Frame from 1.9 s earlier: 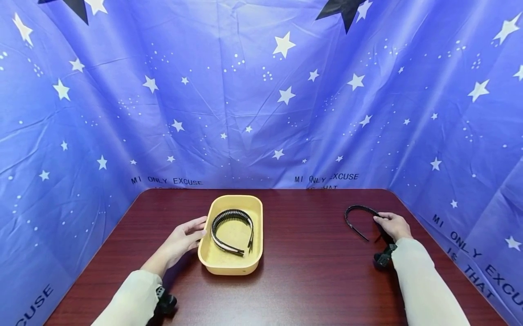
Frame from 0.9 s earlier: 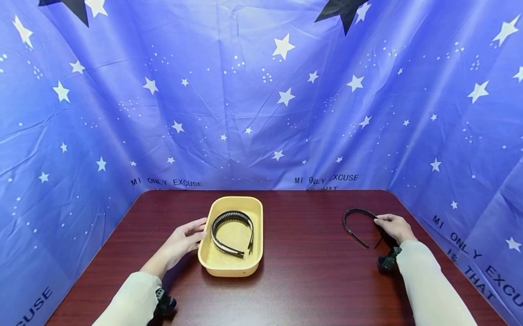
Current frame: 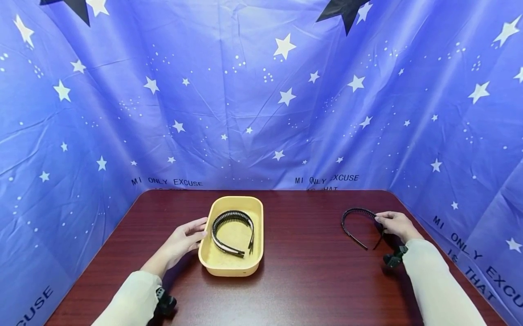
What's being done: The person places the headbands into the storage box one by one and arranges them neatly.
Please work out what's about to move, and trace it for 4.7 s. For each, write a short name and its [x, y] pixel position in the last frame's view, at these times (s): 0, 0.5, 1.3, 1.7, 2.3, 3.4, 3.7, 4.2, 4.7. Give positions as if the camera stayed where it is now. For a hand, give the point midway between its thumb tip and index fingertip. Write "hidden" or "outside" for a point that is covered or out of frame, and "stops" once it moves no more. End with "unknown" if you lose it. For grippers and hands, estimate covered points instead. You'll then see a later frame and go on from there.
black toothed headband: [361, 226] [357, 222] [340, 216] [331, 214] [317, 212] [289, 213] [283, 213] [267, 214] [252, 218]
right hand: [382, 219] [377, 214] [359, 207] [349, 205] [334, 201] [305, 200] [298, 200] [282, 201] [266, 205]

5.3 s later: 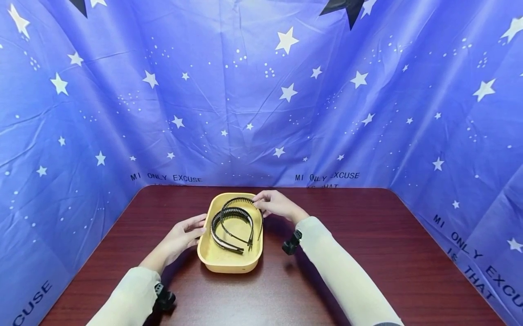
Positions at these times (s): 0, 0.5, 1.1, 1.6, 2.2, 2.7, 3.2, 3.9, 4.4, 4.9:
black toothed headband: [241, 219] [235, 221] [232, 224] stops
right hand: [256, 205] [251, 206] [250, 209] [248, 210] [247, 209] [247, 208] [248, 205] [253, 206] [266, 207] [278, 209]

